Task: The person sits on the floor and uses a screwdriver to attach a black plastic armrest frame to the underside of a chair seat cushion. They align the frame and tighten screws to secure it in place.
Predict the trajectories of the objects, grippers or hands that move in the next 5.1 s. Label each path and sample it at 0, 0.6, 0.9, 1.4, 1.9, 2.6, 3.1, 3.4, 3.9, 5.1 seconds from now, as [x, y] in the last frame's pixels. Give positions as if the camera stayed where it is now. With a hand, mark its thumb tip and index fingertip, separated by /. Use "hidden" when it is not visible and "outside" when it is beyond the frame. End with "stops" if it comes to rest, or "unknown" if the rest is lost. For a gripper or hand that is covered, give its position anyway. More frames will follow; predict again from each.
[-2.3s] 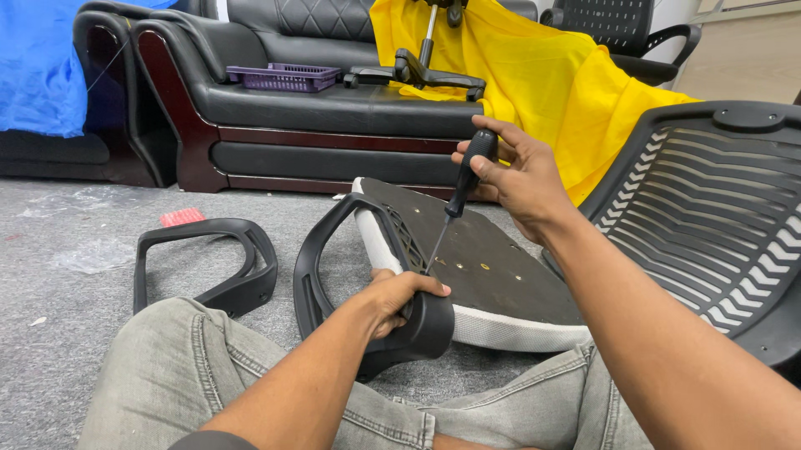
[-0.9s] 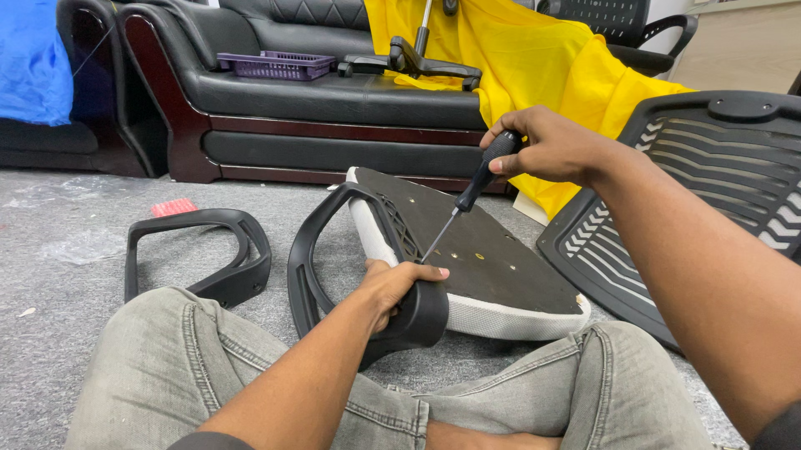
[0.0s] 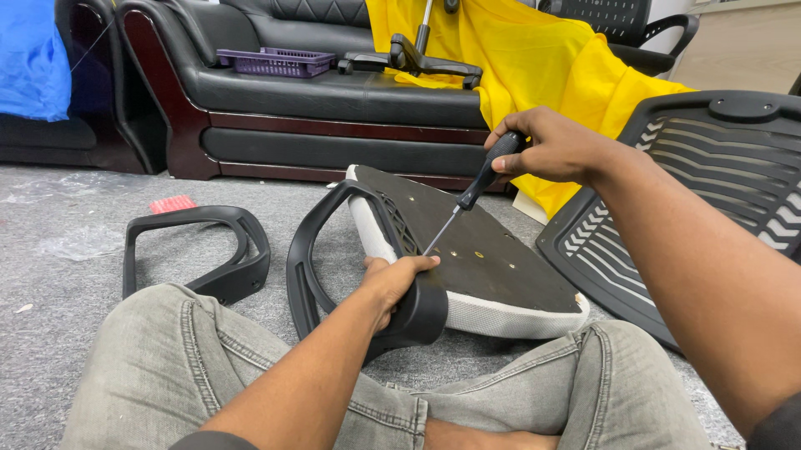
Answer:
left hand: [434, 260]/[372, 264] [439, 272]/[363, 268] [442, 286]/[365, 271] [442, 281]/[382, 274] [441, 285]/[370, 272] [433, 270]/[368, 267] [442, 276]/[371, 269] [443, 275]/[367, 267] [442, 276]/[377, 270] [441, 284]/[370, 270]
right hand: [495, 167]/[491, 155] [494, 168]/[490, 155] [484, 164]/[495, 166] [480, 169]/[487, 163] [466, 158]/[487, 159] [474, 172]/[485, 169] [482, 187]/[492, 179] [489, 184]/[494, 176] [482, 179]/[488, 173] [469, 180]/[480, 176]

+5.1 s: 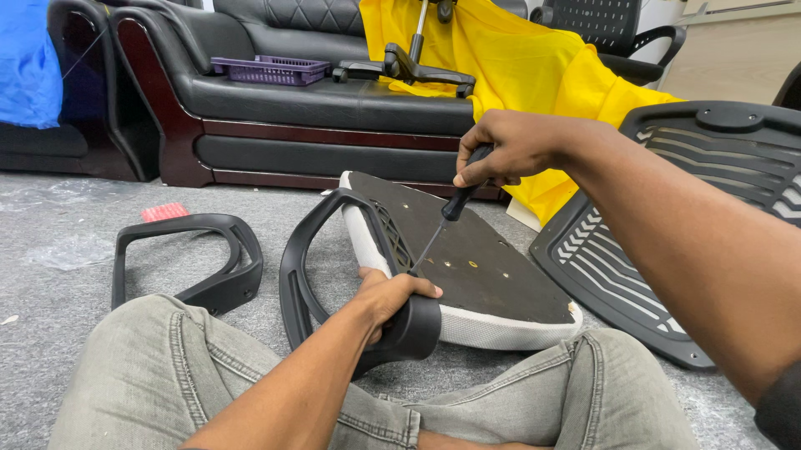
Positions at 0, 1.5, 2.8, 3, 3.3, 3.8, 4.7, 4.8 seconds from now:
black-handled screwdriver: [454, 207] [454, 204] [519, 256] [523, 282] [542, 280] [537, 284] [519, 299] [518, 298]
chair seat cushion with dark underside: [463, 262] [462, 262] [464, 262] [455, 259] [450, 258] [420, 260] stops
black plastic armrest frame: [357, 278] [356, 277] [359, 278] [358, 275] [353, 264] [316, 237] [315, 223] [315, 223]
left hand: [433, 291]/[362, 277] [428, 275]/[359, 273] [446, 292]/[358, 261] [449, 308]/[365, 255] [429, 297]/[355, 241] [317, 264]/[313, 220] [391, 295]/[342, 314] [427, 305]/[360, 320]
right hand: [460, 187]/[472, 183] [460, 187]/[465, 186] [546, 248]/[539, 267] [548, 279]/[543, 299] [570, 284]/[558, 296] [553, 291]/[547, 298] [524, 311]/[531, 329] [523, 309]/[526, 324]

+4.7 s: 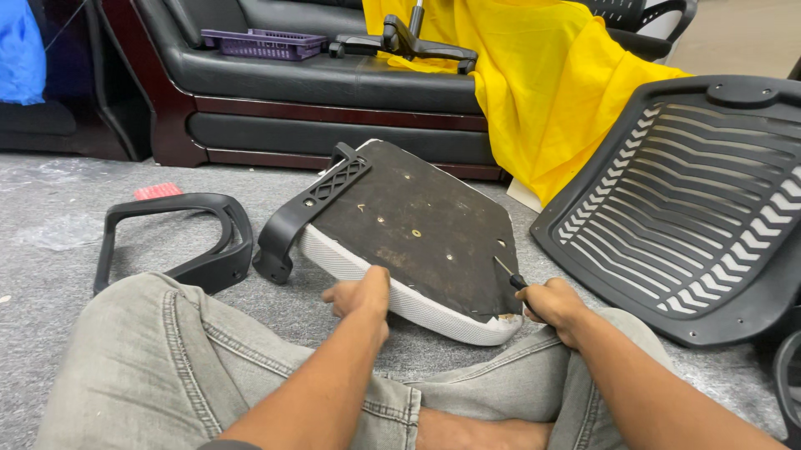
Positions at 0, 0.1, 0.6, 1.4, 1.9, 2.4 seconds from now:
black-handled screwdriver: [516, 281] [515, 281] [505, 276] [459, 258] [416, 227] [387, 226]
chair seat cushion with dark underside: [413, 240] [411, 239] [408, 231] [400, 225] stops
left hand: [386, 277]/[337, 296] [422, 286]/[355, 302] [416, 276]/[356, 283] [333, 265]/[313, 264] [230, 253]/[195, 245] [201, 300]/[177, 280]
right hand: [521, 293]/[528, 311] [520, 291]/[523, 307] [506, 287]/[511, 300] [455, 270]/[463, 282] [417, 236]/[410, 250] [388, 234]/[382, 247]

